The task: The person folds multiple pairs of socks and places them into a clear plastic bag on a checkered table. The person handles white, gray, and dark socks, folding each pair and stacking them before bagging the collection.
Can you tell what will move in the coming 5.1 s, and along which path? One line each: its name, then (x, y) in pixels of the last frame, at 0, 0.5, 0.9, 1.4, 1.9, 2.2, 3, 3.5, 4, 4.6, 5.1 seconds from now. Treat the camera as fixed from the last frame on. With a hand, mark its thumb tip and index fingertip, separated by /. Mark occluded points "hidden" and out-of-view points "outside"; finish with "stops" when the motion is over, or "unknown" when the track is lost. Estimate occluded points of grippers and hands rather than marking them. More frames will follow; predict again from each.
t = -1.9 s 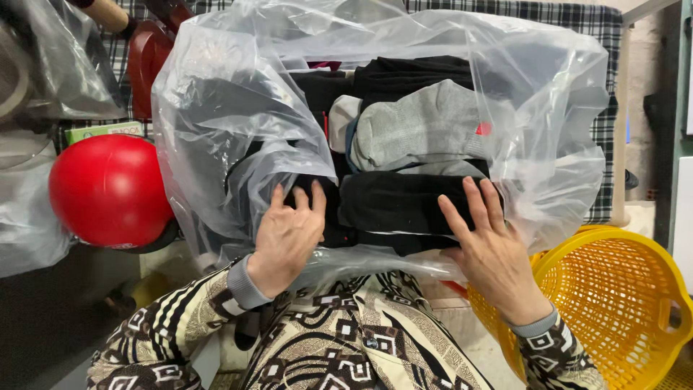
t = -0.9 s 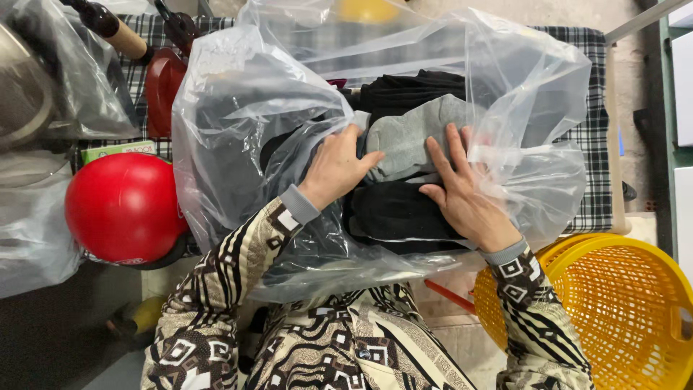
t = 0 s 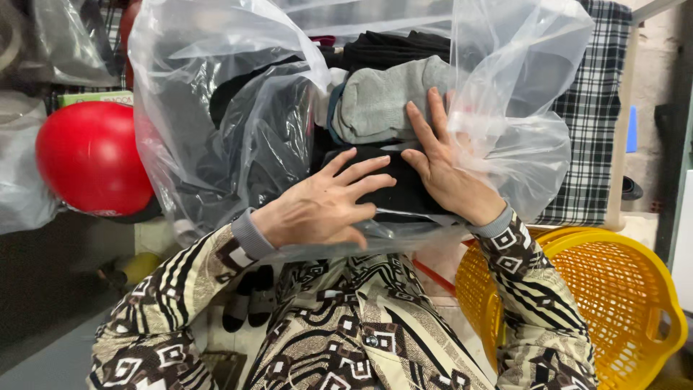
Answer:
clear plastic bag: (357, 119) (349, 117) (359, 123) (337, 129) (343, 121) (349, 118) (359, 112) (356, 112) (359, 107) (363, 108) (370, 116)
black socks with red trim: hidden hidden hidden (278, 152) hidden hidden (280, 180) (285, 176) (285, 176) (285, 176) (278, 171)
left hand: (361, 238)/(357, 213) (379, 170)/(392, 140) (351, 99)/(341, 68) (239, 115)/(184, 81) (276, 82)/(241, 58) (288, 76)/(245, 39) (292, 169)/(277, 154) (279, 86)/(260, 61) (293, 79)/(251, 46) (265, 84)/(229, 43) (259, 164)/(260, 144)
right hand: (405, 155)/(410, 106) (394, 144)/(401, 98) (389, 148)/(400, 94) (388, 151)/(396, 97) (385, 156)/(390, 104) (387, 153)/(393, 101) (390, 155)/(398, 99) (394, 154)/(400, 101) (395, 155)/(400, 104) (395, 155)/(404, 101) (392, 152)/(401, 98)

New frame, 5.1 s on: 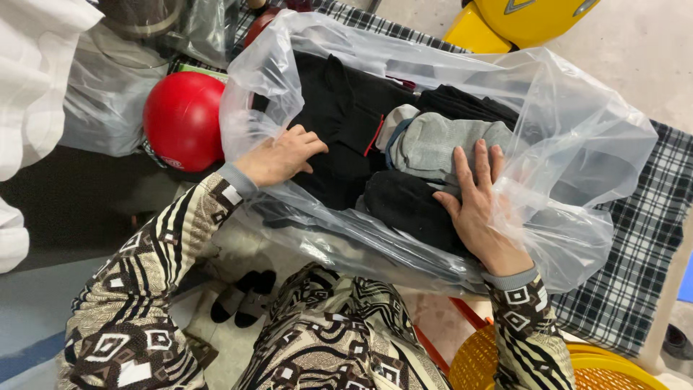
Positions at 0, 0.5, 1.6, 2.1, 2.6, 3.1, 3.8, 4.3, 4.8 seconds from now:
clear plastic bag: (428, 152) (423, 151) (393, 169) (393, 169) (393, 169) (393, 169) (393, 169) (393, 169) (384, 163)
left hand: (309, 171)/(317, 153) (295, 160)/(286, 150) (377, 144)/(377, 101) (478, 188)/(481, 143) (464, 180)/(464, 137) (474, 185)/(472, 139) (472, 181)/(465, 134) (391, 97)/(389, 91) (357, 94)/(335, 55)
right hand: (435, 194)/(458, 148) (433, 194)/(457, 148) (445, 197)/(468, 154) (468, 179)/(494, 139) (461, 173)/(489, 139) (465, 174)/(490, 143) (467, 175)/(490, 141) (457, 172)/(496, 147) (426, 165)/(459, 127)

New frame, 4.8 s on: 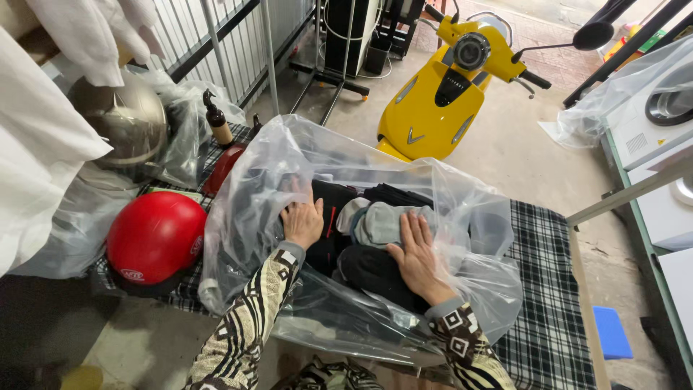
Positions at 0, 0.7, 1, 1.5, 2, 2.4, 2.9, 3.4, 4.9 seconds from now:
left hand: (325, 197)/(306, 172) (331, 217)/(309, 189) (331, 220)/(308, 191) (329, 222)/(317, 192) (318, 212)/(305, 188) (325, 207)/(300, 186) (297, 192)/(286, 173) (315, 202)/(297, 180) (314, 201)/(297, 175)
right hand: (386, 243)/(403, 212) (392, 234)/(403, 209) (391, 232)/(401, 208) (394, 231)/(408, 210) (399, 228)/(418, 209) (375, 237)/(396, 214) (395, 228)/(418, 209) (383, 233)/(410, 209) (392, 230)/(409, 210)

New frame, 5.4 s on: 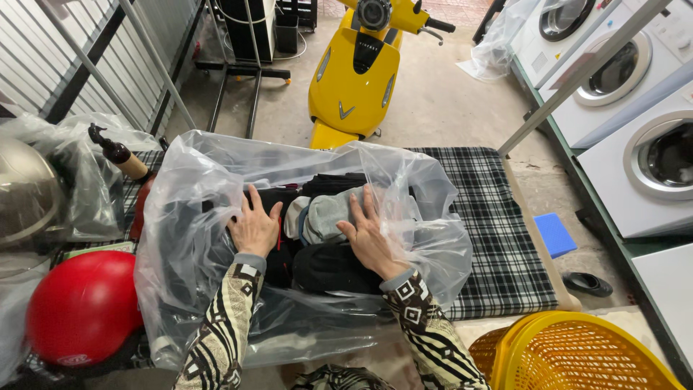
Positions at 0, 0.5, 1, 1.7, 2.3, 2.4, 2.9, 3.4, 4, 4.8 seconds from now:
left hand: (279, 204)/(247, 185) (268, 194)/(243, 178) (331, 231)/(317, 197) (345, 267)/(349, 255) (353, 239)/(354, 222) (362, 234)/(361, 208) (364, 242)/(360, 206) (358, 240)/(346, 206) (280, 212)/(258, 192) (282, 213)/(242, 193)
right hand: (341, 225)/(353, 196) (359, 214)/(380, 188) (355, 237)/(372, 202) (369, 243)/(385, 208) (368, 233)/(379, 203) (367, 228)/(373, 199) (363, 231)/(370, 200) (369, 226)/(387, 200) (333, 225)/(347, 191) (337, 225)/(349, 194)

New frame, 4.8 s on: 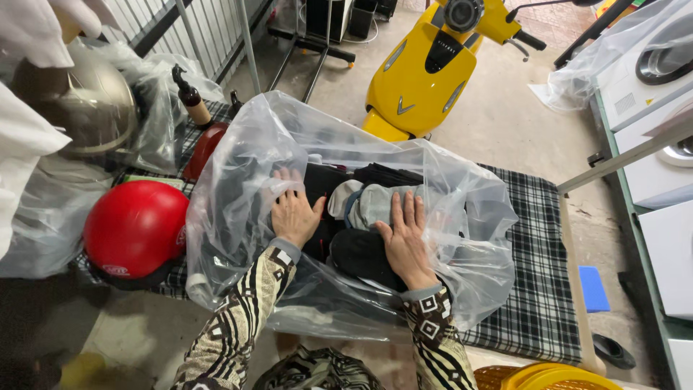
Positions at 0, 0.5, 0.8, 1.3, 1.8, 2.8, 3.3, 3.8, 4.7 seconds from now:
black socks with red trim: (312, 195) (312, 195) (312, 195) (312, 195) (312, 195) (312, 195) (312, 195) (312, 195) (305, 210)
left hand: (324, 199)/(293, 171) (323, 203)/(293, 175) (319, 197)/(288, 170) (331, 194)/(317, 167) (305, 211)/(289, 178) (383, 258)/(377, 218) (349, 240)/(341, 212) (293, 231)/(291, 228) (305, 240)/(308, 229)
right hand: (379, 225)/(398, 197) (387, 227)/(397, 202) (385, 228)/(401, 203) (388, 228)/(414, 203) (388, 227)/(414, 202) (381, 255)/(403, 222) (384, 256)/(420, 224) stops

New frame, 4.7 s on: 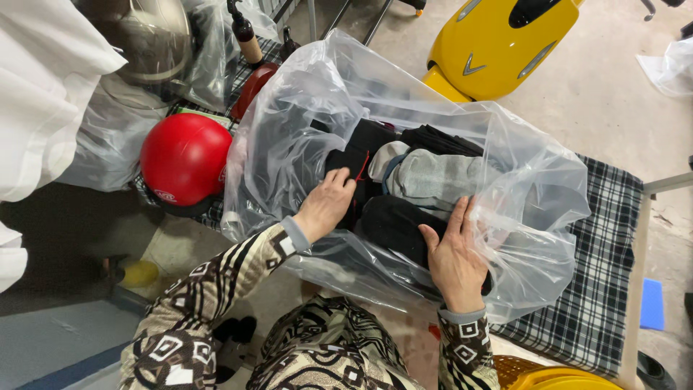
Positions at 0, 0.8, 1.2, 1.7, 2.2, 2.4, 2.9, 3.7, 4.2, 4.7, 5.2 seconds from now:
clear plastic bag: (398, 182) (398, 180) (401, 173) (401, 173) (401, 173) (401, 173) (401, 173) (407, 180) (410, 178) (408, 171) (408, 171)
black socks with red trim: (351, 208) (351, 208) (351, 208) (351, 208) (351, 208) (351, 208) (351, 208) (328, 213) (331, 202) (335, 204) (339, 206)
left hand: (342, 194)/(346, 183) (335, 135)/(341, 129) (368, 151)/(363, 118) (379, 151)/(370, 117) (439, 211)/(431, 167) (437, 207)/(437, 172) (427, 195)/(430, 180) (304, 220)/(306, 216) (306, 190)/(304, 192) (324, 208)/(329, 197) (342, 172)/(349, 149)
right hand: (421, 226)/(469, 197) (420, 227)/(468, 198) (414, 214)/(457, 185) (436, 197)/(469, 176) (460, 195)/(494, 175) (470, 188)/(499, 173) (439, 212)/(459, 179) (429, 218)/(454, 185) (429, 217)/(455, 184) (427, 218)/(454, 184) (424, 210)/(452, 175)

